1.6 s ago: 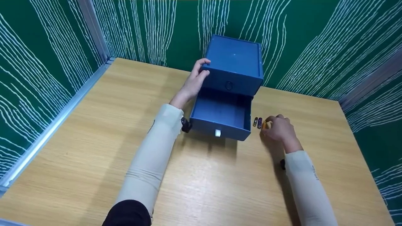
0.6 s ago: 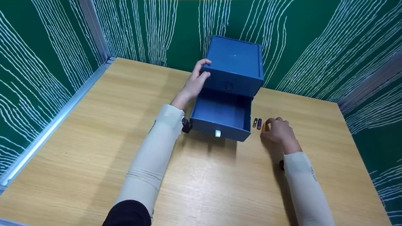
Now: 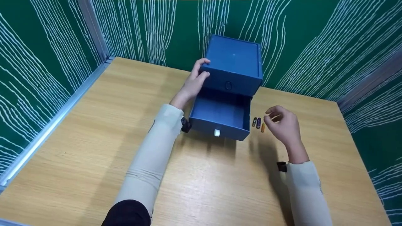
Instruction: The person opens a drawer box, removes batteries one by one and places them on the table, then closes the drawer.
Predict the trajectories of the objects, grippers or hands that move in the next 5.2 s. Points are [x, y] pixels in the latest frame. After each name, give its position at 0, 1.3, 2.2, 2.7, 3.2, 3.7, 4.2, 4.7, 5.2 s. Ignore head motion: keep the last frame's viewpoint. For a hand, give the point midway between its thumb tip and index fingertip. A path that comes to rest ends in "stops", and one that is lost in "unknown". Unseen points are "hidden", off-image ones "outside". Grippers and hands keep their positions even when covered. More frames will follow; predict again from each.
blue drawer with white knob: [220, 117] [220, 117] [220, 117] [221, 117] [221, 116] [221, 112] [222, 108] [223, 105] [223, 101]
right hand: [274, 113] [245, 127] [227, 140] [226, 137] [225, 135] [227, 132] [227, 126] [228, 120] [228, 114]

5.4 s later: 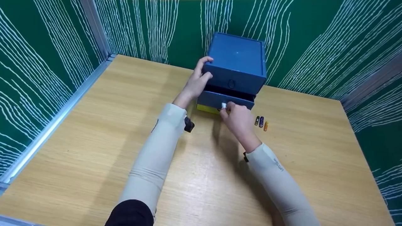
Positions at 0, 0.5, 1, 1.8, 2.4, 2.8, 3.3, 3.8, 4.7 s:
right hand: [231, 109] [232, 104] [233, 101] [226, 115] [227, 117] [227, 118] [228, 118] [228, 120] [226, 131]

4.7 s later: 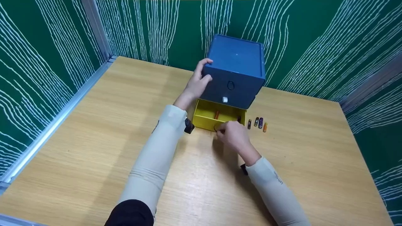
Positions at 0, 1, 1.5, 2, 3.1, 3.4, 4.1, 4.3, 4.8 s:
right hand: [226, 131] [226, 140] [226, 130] [227, 119] [224, 119] stops

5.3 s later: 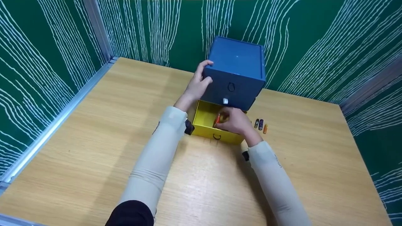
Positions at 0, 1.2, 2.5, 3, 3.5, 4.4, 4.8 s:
red battery: [218, 118] [233, 115] [258, 121] [267, 125] [271, 130] stops
right hand: [224, 119] [239, 117] [264, 121] [273, 125] [277, 131] [279, 131] [272, 123]

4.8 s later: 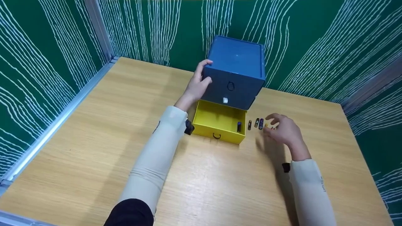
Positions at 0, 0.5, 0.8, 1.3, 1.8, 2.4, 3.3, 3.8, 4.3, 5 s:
blue and black battery: [239, 127] [239, 127] [239, 127] [239, 127] [239, 126] [239, 126] [238, 125] [237, 124] [236, 121] [245, 116]
right hand: [272, 122] [260, 122] [253, 123] [246, 123] [244, 126] [246, 126] [246, 127] [244, 125] [243, 122] [252, 115]

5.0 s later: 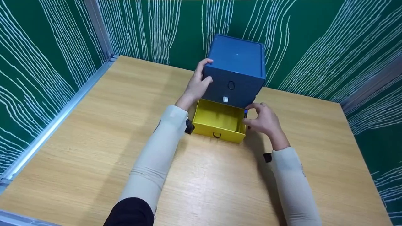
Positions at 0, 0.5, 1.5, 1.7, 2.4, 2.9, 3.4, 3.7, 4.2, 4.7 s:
blue and black battery: [246, 115] [251, 114] [248, 123] stops
right hand: [252, 114] [258, 114] [255, 122] [254, 121] [254, 122] [254, 122] [256, 117] [256, 118] [249, 124] [235, 132]

